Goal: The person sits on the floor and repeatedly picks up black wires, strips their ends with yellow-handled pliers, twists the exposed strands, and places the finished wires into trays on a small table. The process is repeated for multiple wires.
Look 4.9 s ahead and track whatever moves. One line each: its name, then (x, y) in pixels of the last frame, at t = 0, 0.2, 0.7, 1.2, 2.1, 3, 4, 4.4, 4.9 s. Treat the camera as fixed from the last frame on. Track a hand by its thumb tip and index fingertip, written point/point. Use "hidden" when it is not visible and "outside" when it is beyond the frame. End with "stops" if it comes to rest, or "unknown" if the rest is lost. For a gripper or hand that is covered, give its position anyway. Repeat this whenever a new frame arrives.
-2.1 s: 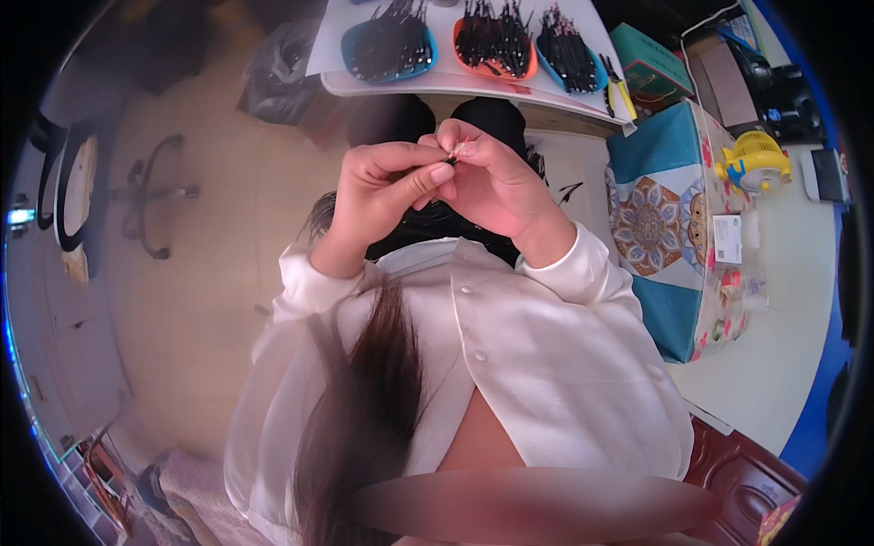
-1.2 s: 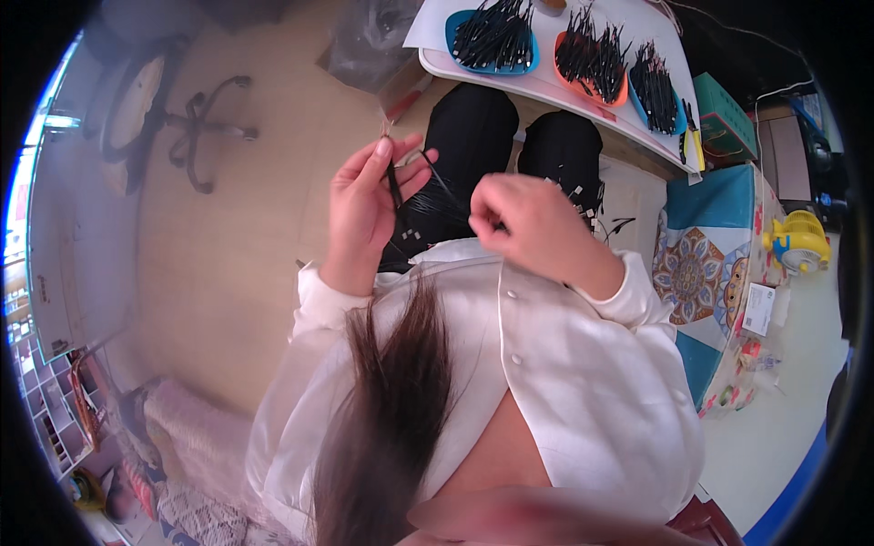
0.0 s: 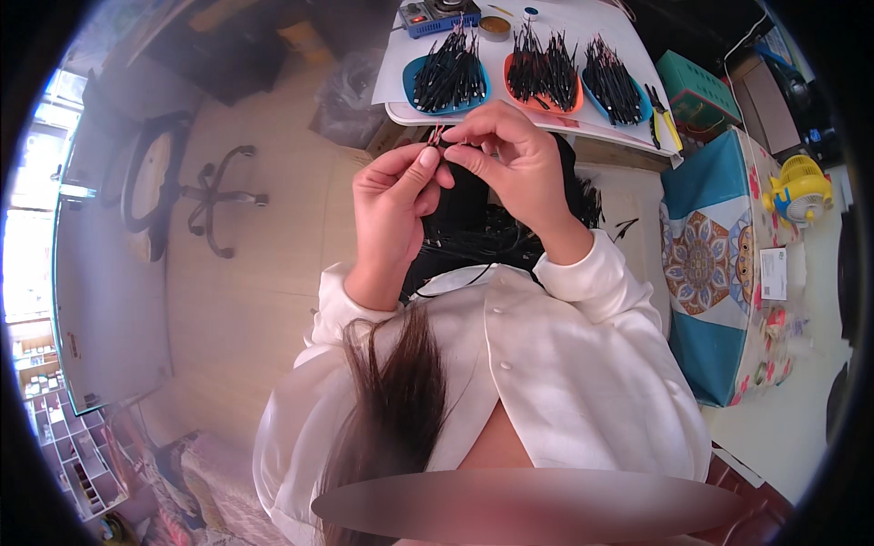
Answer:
bundle of black cables with stripped ends: (432, 147) (429, 150) (450, 152) (453, 157) (464, 184) (460, 181) (490, 189) (478, 182) (476, 183)
left hand: (424, 151)/(439, 145) (423, 152)/(437, 145) (445, 155)/(459, 151) (446, 163)/(456, 153) (453, 186)/(468, 185) (473, 182)/(484, 184) (489, 191)/(498, 202) (478, 186)/(490, 192) (474, 184)/(489, 185)
right hand: (456, 149)/(453, 135) (475, 139)/(470, 125) (476, 143)/(474, 138) (482, 147)/(471, 145) (482, 164)/(470, 164) (474, 158)/(473, 164) (485, 173)/(488, 168) (485, 170)/(483, 167) (480, 171)/(476, 173)

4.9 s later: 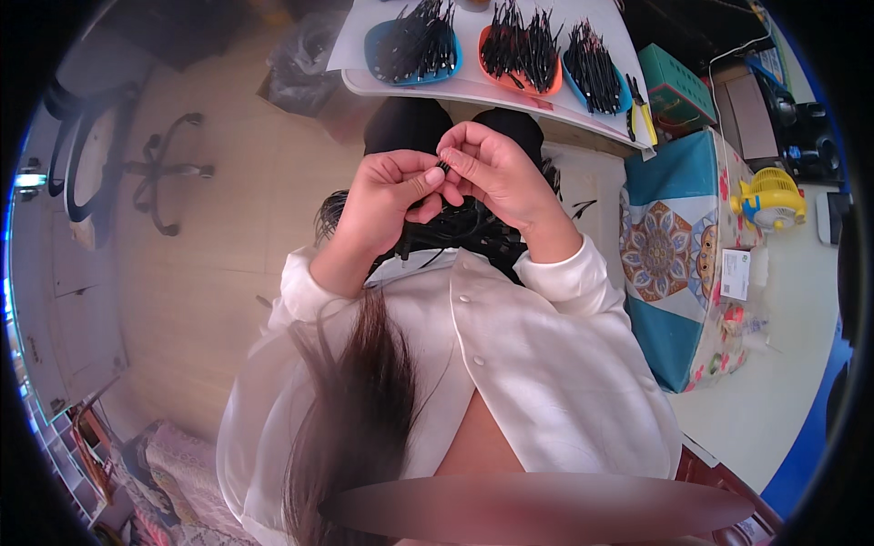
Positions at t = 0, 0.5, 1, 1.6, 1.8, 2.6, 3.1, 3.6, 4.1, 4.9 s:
bundle of black cables with stripped ends: (441, 167) (440, 175) (444, 186) (443, 194) (446, 195) (463, 197) (464, 202) (453, 214) (441, 216) (452, 218)
left hand: (438, 167)/(454, 169) (436, 174)/(450, 179) (449, 188)/(457, 194) (440, 195)/(447, 204) (442, 199)/(449, 207) (435, 206)/(455, 191) (451, 206)/(457, 200) (445, 214)/(455, 218) (435, 210)/(445, 215) (445, 217)/(456, 215)
right hand: (446, 154)/(442, 155) (454, 150)/(446, 157) (445, 168)/(465, 183) (482, 203)/(476, 163) (474, 205)/(469, 183) (477, 203)/(474, 199) (477, 210)/(483, 198) (474, 223)/(479, 203) (501, 205)/(505, 184) (478, 230)/(481, 212)

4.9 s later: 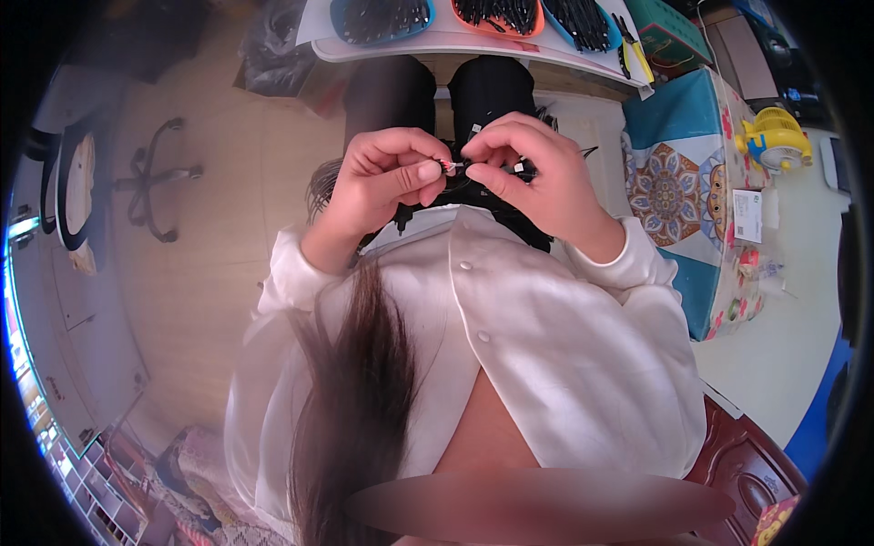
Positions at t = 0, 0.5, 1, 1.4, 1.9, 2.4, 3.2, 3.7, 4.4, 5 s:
bundle of black cables with stripped ends: (442, 168) (451, 172) (459, 176) (452, 167) (452, 29) outside outside outside outside (716, 72)
left hand: (435, 168)/(447, 165) (440, 173)/(453, 170) (444, 173)/(461, 170) (446, 165)/(461, 163) (447, 25)/(457, 26) outside outside outside outside (705, 54)/(709, 41)
right hand: (472, 177)/(474, 159) (476, 180)/(470, 178) (483, 175)/(483, 166) (481, 184)/(485, 162) (525, 92)/(530, 58) (488, 105)/(484, 86) (489, 102)/(484, 88) (485, 102)/(480, 92) (486, 105)/(481, 93) (611, 105)/(595, 65)

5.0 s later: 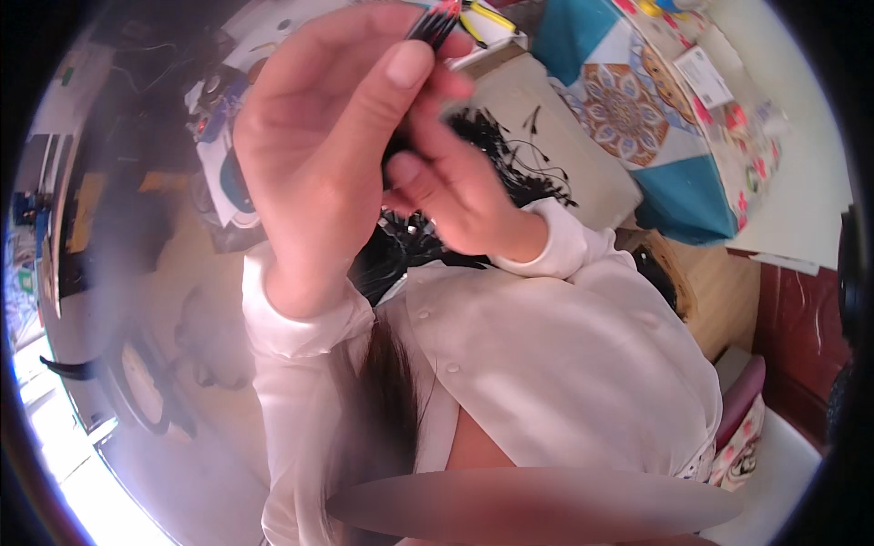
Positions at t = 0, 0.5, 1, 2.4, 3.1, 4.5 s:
bundle of black cables with stripped ends: (426, 38) (581, 92) hidden hidden hidden hidden
bundle of black cables with stripped ends: hidden hidden hidden (268, 180) (315, 164) (313, 220)
left hand: (377, 53)/(389, 12) (361, 230)/(361, 217) (344, 269)/(340, 265) (239, 154)/(249, 143) (315, 164)/(330, 159) (314, 229)/(325, 220)
right hand: (400, 167)/(373, 131) (580, 104)/(573, 112) (434, 172)/(428, 166) (324, 107)/(329, 112) (402, 42)/(413, 39) (321, 220)/(322, 209)

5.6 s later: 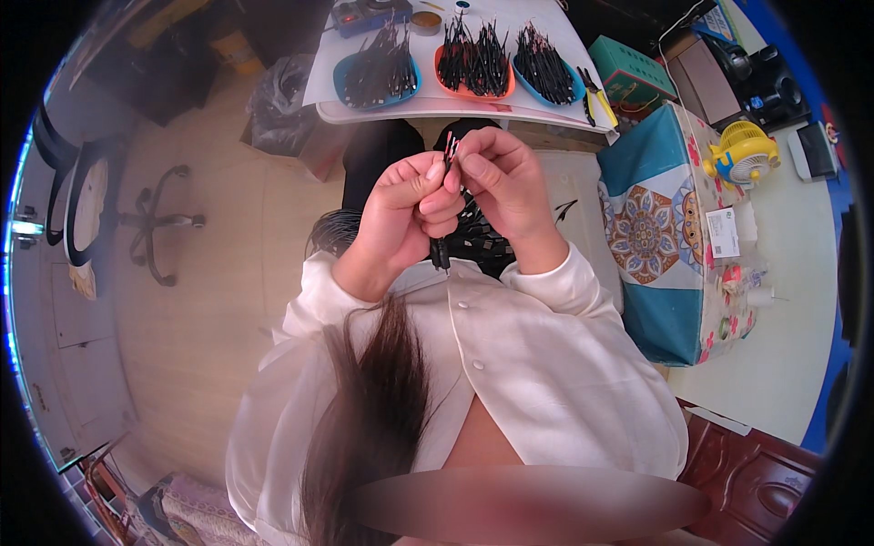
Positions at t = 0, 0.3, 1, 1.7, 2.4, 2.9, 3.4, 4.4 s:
bundle of black cables with stripped ends: (445, 171) (449, 162) (438, 156) (445, 156) (447, 174) (449, 180) (400, 197) (320, 166)
left hand: (436, 159)/(443, 185) (445, 163)/(456, 176) (433, 156)/(444, 174) (442, 164)/(453, 164) (436, 173)/(447, 191) (439, 186)/(457, 184) (385, 199)/(394, 199) (311, 157)/(328, 160)
right hand: (469, 160)/(462, 152) (465, 158)/(470, 155) (468, 151)/(471, 148) (473, 144)/(469, 137) (464, 158)/(450, 154) (470, 165)/(456, 162) (422, 186)/(405, 186) (417, 251)/(418, 239)

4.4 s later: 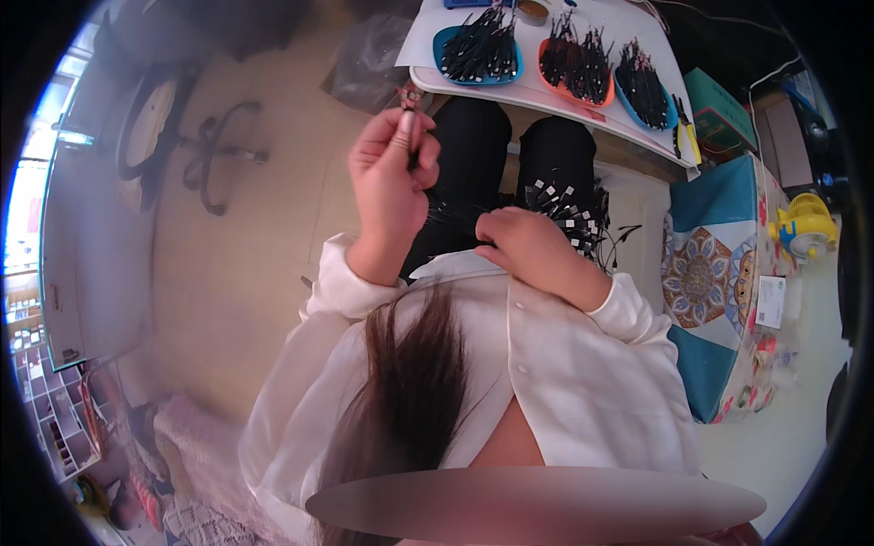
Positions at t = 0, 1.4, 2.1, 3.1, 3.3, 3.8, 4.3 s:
bundle of black cables with stripped ends: (411, 130) (518, 177) (523, 172) (515, 174) (513, 178) (513, 172) (497, 176)
left hand: (403, 119)/(421, 125) (510, 178)/(527, 185) (525, 179)/(532, 192) (513, 176)/(524, 190) (513, 178)/(525, 189) (511, 173)/(518, 188) (499, 178)/(503, 193)
right hand: (486, 238)/(491, 227) (537, 159)/(522, 165) (529, 152)/(528, 156) (521, 159)/(514, 167) (518, 160)/(511, 162) (525, 151)/(515, 149) (573, 138)/(579, 155)

